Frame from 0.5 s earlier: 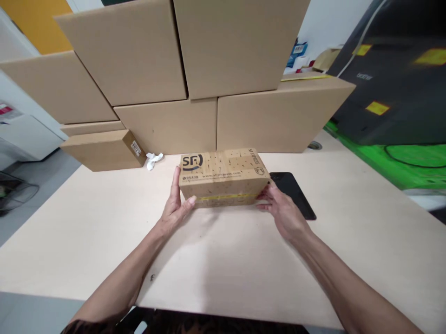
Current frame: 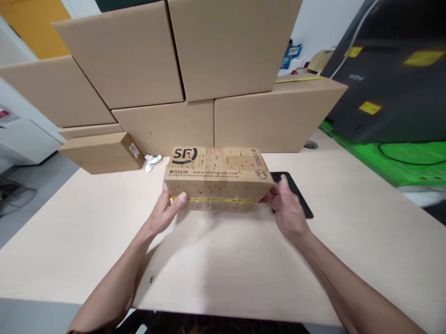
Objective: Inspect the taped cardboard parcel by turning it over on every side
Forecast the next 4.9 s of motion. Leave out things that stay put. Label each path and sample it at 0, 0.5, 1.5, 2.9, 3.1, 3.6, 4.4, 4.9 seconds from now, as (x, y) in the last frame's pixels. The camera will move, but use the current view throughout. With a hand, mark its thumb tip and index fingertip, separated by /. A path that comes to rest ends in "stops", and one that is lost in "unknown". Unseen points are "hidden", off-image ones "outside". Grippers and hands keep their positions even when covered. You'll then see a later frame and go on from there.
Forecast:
SF Express cardboard parcel with yellow tape: (218, 178) (233, 185) (242, 176) (224, 166) (216, 174) (233, 192) (220, 202) (232, 205)
left hand: (187, 195)/(185, 170) (188, 187)/(202, 197) (203, 210)/(217, 206) unknown
right hand: (280, 177)/(252, 179) (318, 186)/(290, 171) (297, 179)/(303, 161) (250, 190)/(250, 172) (247, 198)/(240, 183) (262, 187)/(257, 179) (254, 204)/(248, 178) (263, 208)/(263, 167)

